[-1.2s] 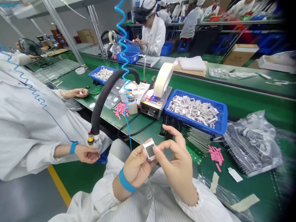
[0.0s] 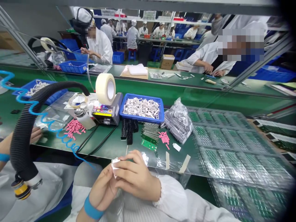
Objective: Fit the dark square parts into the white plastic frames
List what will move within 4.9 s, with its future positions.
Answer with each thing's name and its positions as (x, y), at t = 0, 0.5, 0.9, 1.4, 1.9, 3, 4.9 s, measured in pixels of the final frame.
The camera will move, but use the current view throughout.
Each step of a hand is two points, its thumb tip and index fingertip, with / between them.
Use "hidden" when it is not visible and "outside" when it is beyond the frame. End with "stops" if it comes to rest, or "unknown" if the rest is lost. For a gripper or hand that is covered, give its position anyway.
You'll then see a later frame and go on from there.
white plastic frame with dark square fitted: (116, 166) (117, 172) (117, 172) (110, 172) hidden hidden hidden
green circuit board: (149, 145) (147, 144) (147, 148) (111, 176) (102, 180) (95, 179) (167, 97)
left hand: (117, 168)/(120, 161) (113, 170)/(120, 163) (115, 170)/(121, 163) (107, 170)/(117, 167) (102, 172)/(112, 172) (103, 172)/(114, 164) (115, 159)/(117, 159)
right hand: (117, 183)/(115, 174) (153, 146)/(152, 144) (148, 150)/(149, 147) (113, 161)/(113, 159) (105, 155)/(107, 158) (105, 153)/(105, 149) (171, 91)/(168, 94)

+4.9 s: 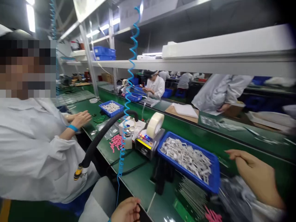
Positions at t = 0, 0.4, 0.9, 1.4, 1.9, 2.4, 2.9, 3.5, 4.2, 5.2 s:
white plastic frame: hidden hidden (181, 156) (138, 210) (110, 200) (82, 180) (91, 185) outside outside (130, 215)
dark square part: hidden hidden hidden hidden hidden (84, 182) (102, 198) outside outside (140, 205)
left hand: (138, 200)/(138, 202) (134, 209)/(135, 205) (130, 207)/(131, 203) (141, 204)/(142, 198) (108, 193)/(111, 192) (81, 178)/(83, 173) (93, 182)/(96, 181) outside outside (126, 208)/(137, 208)
right hand: (235, 156)/(229, 159) (193, 172)/(187, 170) (179, 153)/(182, 156) (145, 208)/(149, 206) (163, 182)/(163, 184) (88, 181)/(89, 183) (75, 200)/(81, 205) outside (149, 221)/outside (165, 221)/outside

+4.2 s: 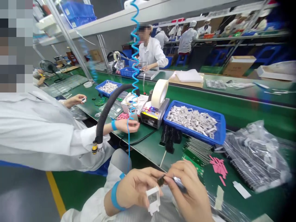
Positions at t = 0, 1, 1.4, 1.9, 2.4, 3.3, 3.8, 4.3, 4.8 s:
white plastic frame: (153, 200) (149, 172) (155, 181) (149, 176) (154, 196) (157, 194) (148, 173) (155, 181) (152, 162)
dark square part: (161, 181) (157, 164) (162, 171) (161, 165) (160, 177) (160, 175) (160, 168) (162, 173) (172, 164)
left hand: (151, 203)/(163, 193) (145, 168)/(154, 167) (151, 176)/(161, 178) (145, 171)/(157, 171) (150, 200)/(164, 193) (154, 199)/(166, 191) (143, 165)/(156, 171) (151, 174)/(164, 179) (150, 165)/(152, 156)
right hand: (167, 174)/(166, 179) (177, 171)/(177, 177) (162, 181)/(161, 167) (159, 175)/(158, 161) (165, 174)/(164, 173) (165, 172)/(164, 179) (178, 169)/(177, 168) (160, 177)/(155, 167) (173, 166)/(174, 159)

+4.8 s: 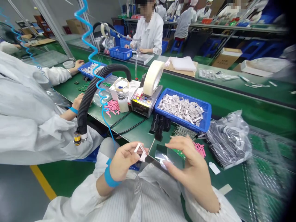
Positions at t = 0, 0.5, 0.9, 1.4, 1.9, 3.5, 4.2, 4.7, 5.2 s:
white plastic frame: (141, 152) (144, 148) (145, 147) (147, 158) (150, 175) (138, 174) (145, 176) (151, 171) (146, 163)
dark square part: (161, 153) (144, 148) (144, 147) (147, 158) (150, 175) (138, 173) hidden hidden hidden
flat white plate with tab: (214, 168) (214, 168) (214, 168) (216, 167) (162, 163) (164, 161) (145, 175) (151, 171) (146, 163)
small pink strip: hidden hidden hidden hidden hidden hidden hidden (202, 159) (185, 153)
left hand: (139, 155)/(142, 145) (146, 154)/(139, 148) (145, 150)/(143, 144) (145, 155)/(150, 153) (147, 176)/(161, 167) (131, 173)/(154, 172) (144, 163)/(156, 170) (146, 164)/(158, 165) (141, 155)/(153, 154)
right hand: (162, 156)/(164, 148) (146, 153)/(152, 150) (148, 155)/(156, 146) (217, 169)/(217, 169) (162, 160)/(160, 156) (175, 168)/(155, 157) (155, 185)/(145, 178) (201, 157)/(205, 162) (188, 153)/(184, 158)

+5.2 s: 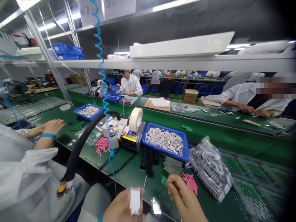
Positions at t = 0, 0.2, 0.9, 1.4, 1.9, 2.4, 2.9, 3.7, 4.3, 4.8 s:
white plastic frame: (135, 201) (127, 201) (123, 207) (125, 210) (126, 191) (88, 194) (71, 195) (98, 207) (105, 206) (107, 207)
dark square part: hidden hidden hidden hidden hidden (88, 194) (71, 194) (98, 208) hidden hidden
flat white plate with tab: (135, 201) (127, 201) (123, 208) (125, 210) hidden hidden hidden hidden hidden hidden
small pink strip: (169, 183) (163, 186) (145, 195) (129, 202) (126, 189) hidden hidden hidden hidden hidden
left hand: (129, 192)/(141, 189) (124, 194)/(135, 189) (119, 201)/(131, 205) (118, 201)/(133, 198) (124, 203)/(129, 183) (86, 196)/(89, 187) (68, 200)/(71, 188) (95, 207)/(101, 201) (103, 208)/(108, 202) (105, 211)/(109, 203)
right hand: (170, 182)/(169, 190) (146, 193)/(142, 198) (123, 193)/(121, 193) unknown

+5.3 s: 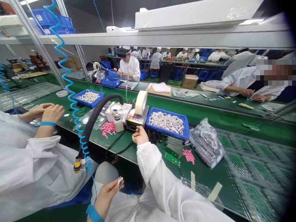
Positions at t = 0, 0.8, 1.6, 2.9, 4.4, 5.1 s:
white plastic frame: (120, 181) (125, 180) (140, 180) (122, 180) (121, 180) (139, 169)
left hand: (119, 183)/(121, 178) (124, 183)/(125, 176) (140, 184)/(140, 177) (121, 182)/(124, 177) (120, 182)/(123, 177) (139, 174)/(142, 165)
right hand: (139, 124)/(137, 125) (161, 161)/(164, 162) (212, 211)/(212, 217) (131, 138)/(132, 136) (131, 138)/(133, 139) (144, 131)/(144, 129)

